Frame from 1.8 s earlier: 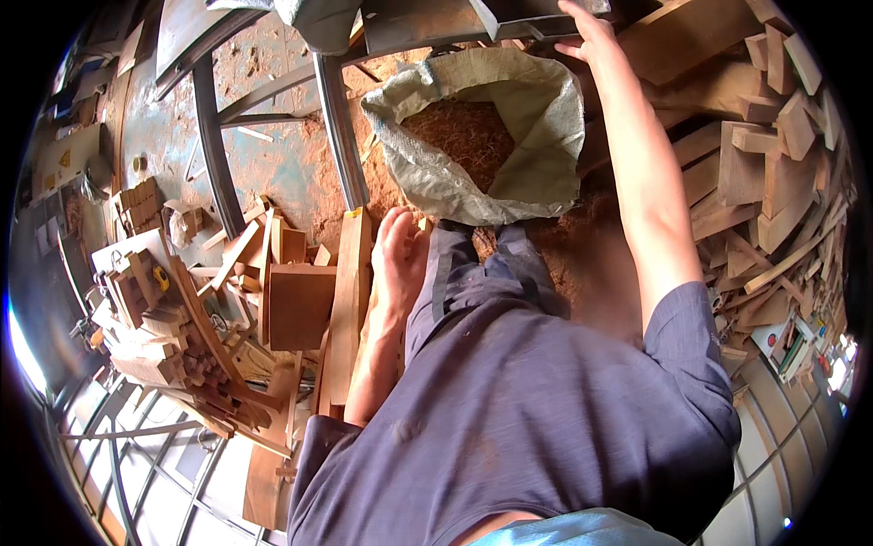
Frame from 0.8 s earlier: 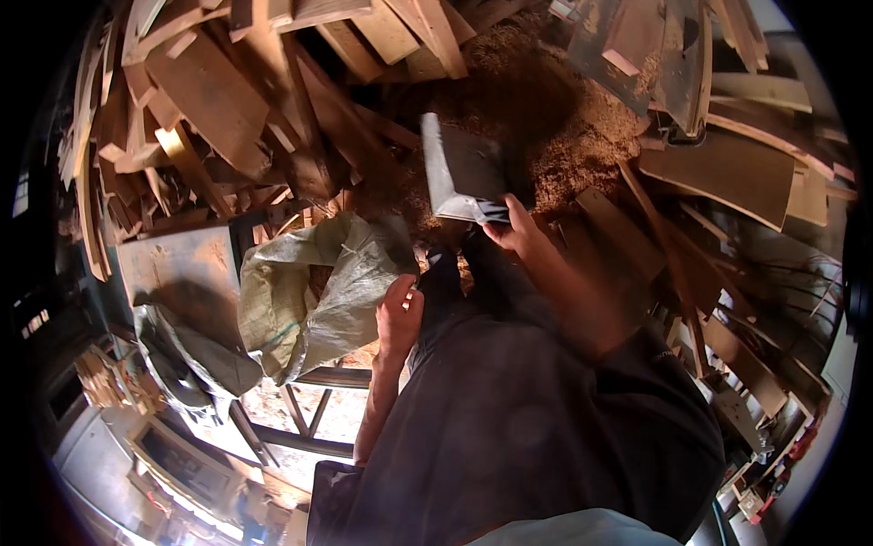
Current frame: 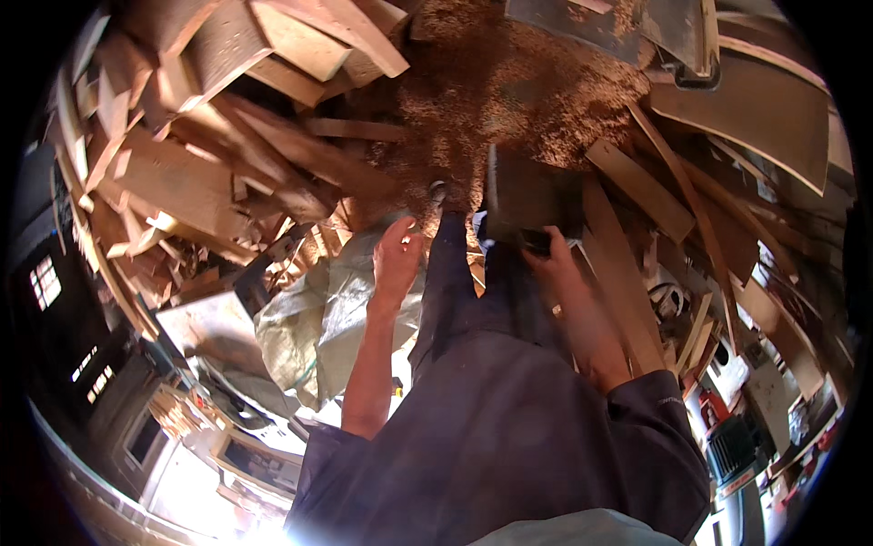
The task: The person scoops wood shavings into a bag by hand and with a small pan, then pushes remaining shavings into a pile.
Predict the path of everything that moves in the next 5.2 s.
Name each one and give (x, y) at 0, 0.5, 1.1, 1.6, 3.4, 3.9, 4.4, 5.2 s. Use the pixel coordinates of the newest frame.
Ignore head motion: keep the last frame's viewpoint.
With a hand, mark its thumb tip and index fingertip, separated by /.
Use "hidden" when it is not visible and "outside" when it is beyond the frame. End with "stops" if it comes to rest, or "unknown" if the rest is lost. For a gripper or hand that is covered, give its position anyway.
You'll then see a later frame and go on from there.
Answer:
dark metal scoop pan: (532, 197) (507, 175) (516, 143) (519, 129) (505, 113) (505, 113) (505, 113) (514, 123)
left hand: (419, 238)/(411, 222) (377, 106)/(352, 97) (356, 19)/(316, 18) (346, 11)/(316, 6) (324, 14)/(311, 6) unknown
right hand: (547, 229)/(539, 231) (519, 198)/(511, 205) (504, 167)/(498, 171) (507, 140)/(502, 142) (602, 90)/(610, 87) (606, 73)/(617, 69) (543, 100)/(552, 91) (508, 146)/(503, 147)

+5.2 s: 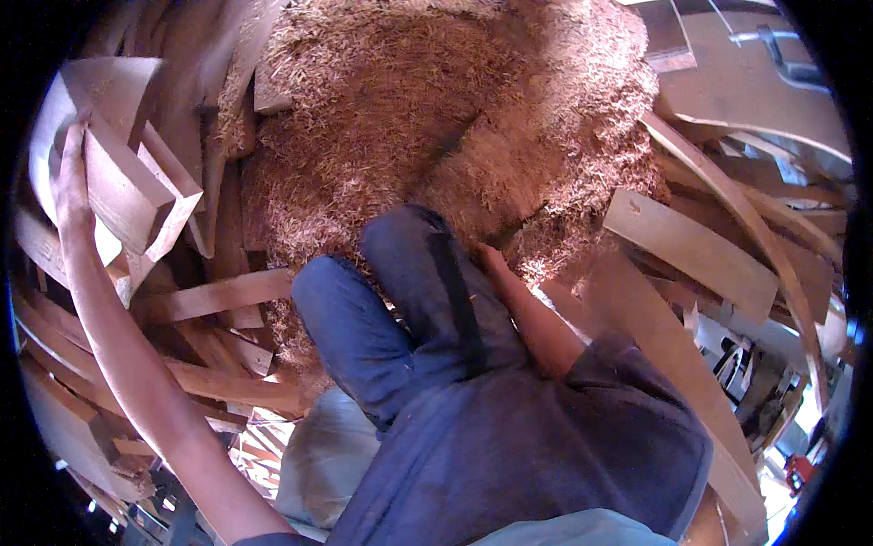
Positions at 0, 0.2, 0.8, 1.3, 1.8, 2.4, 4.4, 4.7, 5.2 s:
dark metal scoop pan: (477, 202) (481, 206) (477, 127) (461, 130) (474, 130) (472, 128) (405, 146) stops
scoopful of wood shavings: (484, 184) (487, 188) (481, 120) (463, 118) (474, 116) (478, 110) (411, 119) (411, 119) (444, 118)
left hand: (76, 120)/(78, 115) (80, 116)/(80, 112) (88, 109)/(80, 117) (82, 118)/(83, 114) (86, 120)/(85, 114) (89, 114)/(85, 116) (76, 167)/(78, 155) (77, 171)/(82, 157) (79, 165)/(87, 155)
right hand: (473, 239)/(465, 242) (474, 254)/(472, 254) (521, 148)/(520, 147) (504, 151)/(502, 153) (524, 140)/(524, 137) (527, 146)/(533, 143) (360, 273)/(353, 273) (392, 193)/(382, 191) (405, 114)/(404, 87)

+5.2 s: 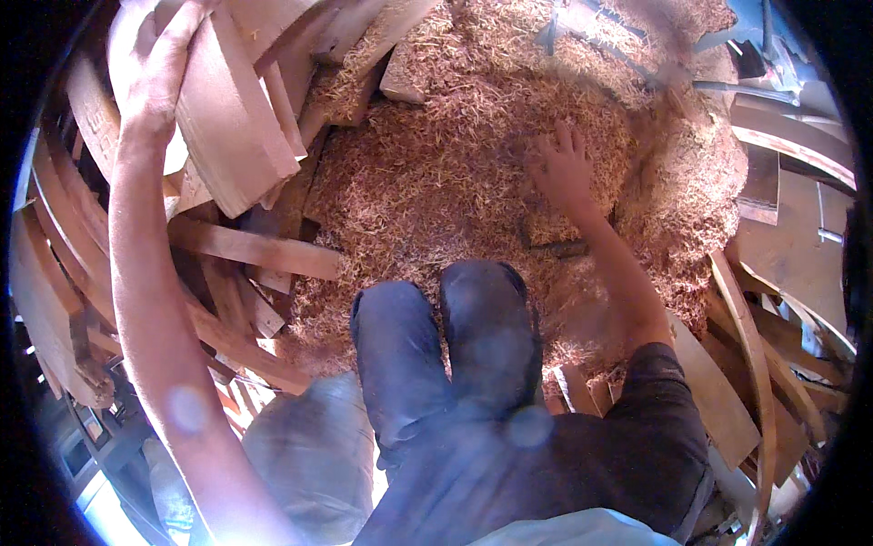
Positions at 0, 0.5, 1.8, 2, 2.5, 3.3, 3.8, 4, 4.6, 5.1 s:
dark metal scoop pan: (566, 212) (566, 212) (566, 212) (566, 212) (570, 213) (571, 236) (543, 406) outside hidden hidden
pale green woven sack: (311, 457) (311, 457) (311, 457) (311, 457) (311, 457) (311, 457) (311, 457) (311, 457) (311, 457) (288, 497)
scoopful of wood shavings: (570, 184) (570, 192) (570, 192) (571, 191) (572, 180) (573, 214) (550, 301) (522, 404) hidden outside
left hand: (198, 3)/(207, 2) outside (198, 8)/(204, 5) (192, 10)/(198, 4) (208, 7)/(189, 10) (229, 15)/(192, 28) (197, 418)/(166, 361) outside outside outside
right hand: (530, 160)/(541, 134) (552, 116)/(565, 97) (559, 142)/(565, 107) (559, 188)/(573, 159) (575, 240)/(583, 237) (574, 283)/(572, 278) (591, 410)/(604, 388) (598, 534)/(607, 506) unknown

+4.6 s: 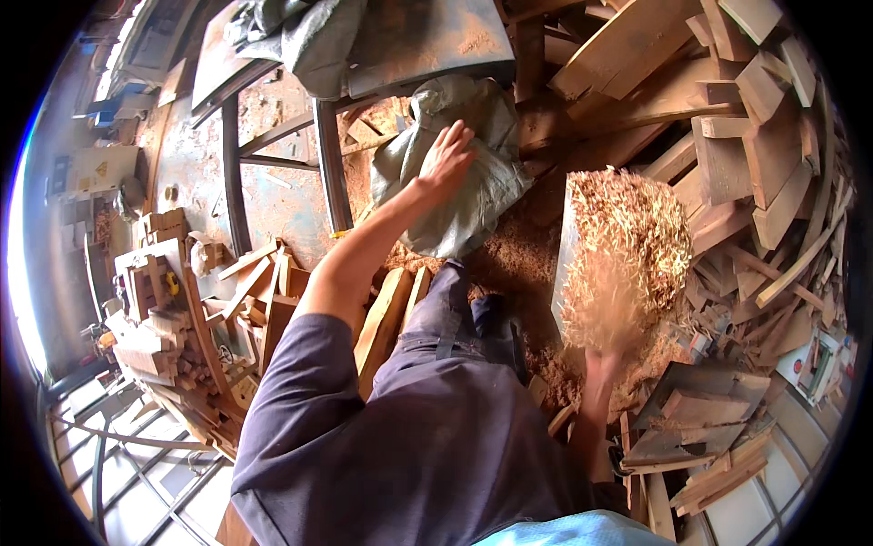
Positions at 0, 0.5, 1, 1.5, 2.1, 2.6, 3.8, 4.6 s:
dark metal scoop pan: (614, 262) (589, 225) (546, 230) (496, 237) (509, 192) (647, 281) (542, 362) (566, 303)
pale green woven sack: (450, 167) (467, 192) (457, 189) (469, 195) (447, 202) (473, 199) stops
scoopful of wood shavings: (625, 253) (591, 215) (546, 219) (485, 219) (458, 200) hidden hidden hidden
left hand: (467, 163)/(471, 151) (470, 216)/(471, 214) (446, 260)/(448, 260) (430, 299)/(429, 302) (391, 272)/(414, 272) (391, 240)/(411, 243) (598, 258)/(603, 251) (450, 306)/(454, 298)
right hand: (612, 335)/(614, 318) (609, 282)/(622, 262) (595, 257)/(597, 241) (524, 188)/(531, 190) (510, 142)/(528, 137) (671, 338)/(679, 333) (530, 386)/(521, 383) (555, 322)/(565, 318)

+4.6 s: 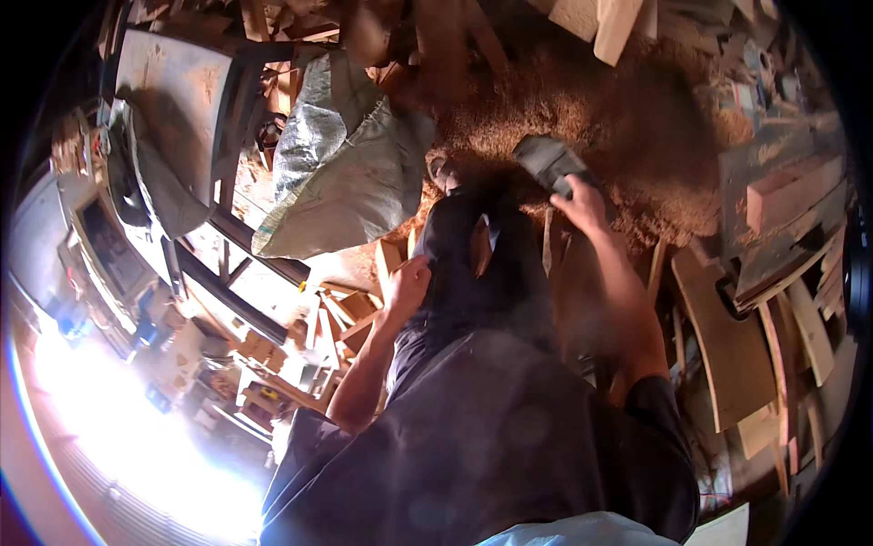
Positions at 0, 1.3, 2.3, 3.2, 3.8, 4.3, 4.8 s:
dark metal scoop pan: (554, 164) (458, 134) (453, 153) (585, 120) (628, 174) (562, 198) (525, 175)
left hand: (424, 271)/(425, 259) (474, 255)/(472, 252) (472, 248)/(471, 245) (483, 233)/(478, 232) (392, 135)/(389, 123) (464, 9)/outside outside
right hand: (555, 194)/(566, 179) (490, 161)/(467, 166) (488, 186)/(469, 191) (590, 153)/(569, 156) (625, 194)/(638, 155) (571, 219)/(572, 224) (511, 202)/(501, 203)

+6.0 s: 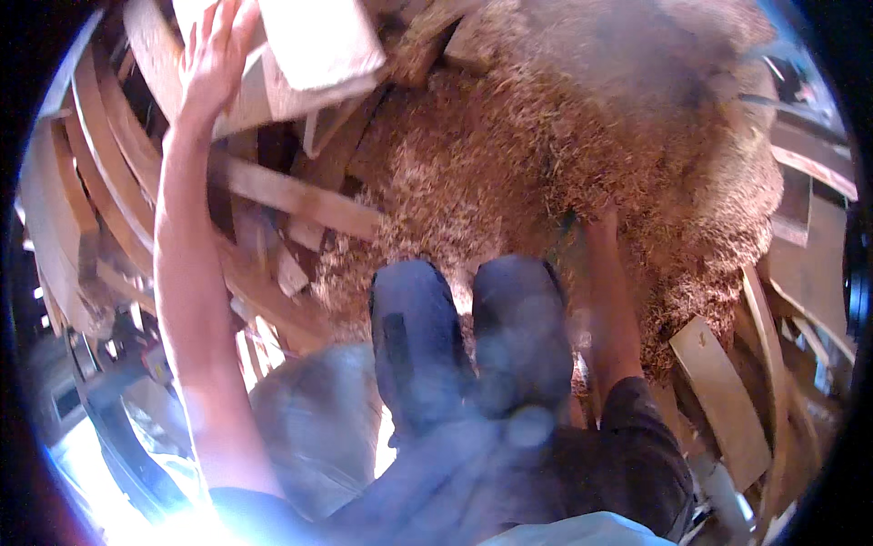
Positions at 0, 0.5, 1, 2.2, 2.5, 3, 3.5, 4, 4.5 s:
dark metal scoop pan: (607, 171) (597, 158) (597, 158) (597, 158) (597, 158) (597, 158) (590, 158) (586, 155) (582, 167)
scoopful of wood shavings: (611, 143) (594, 140) (594, 140) (594, 140) (594, 140) (594, 140) (598, 144) (591, 136) (583, 145)
right hand: (611, 197)/(596, 189) (543, 258)/(540, 255) (484, 246)/(499, 240) (475, 248)/(487, 245) (482, 237)/(493, 242) (500, 234)/(506, 233) (586, 187)/(581, 189) (585, 198)/(582, 199) (593, 224)/(591, 225)

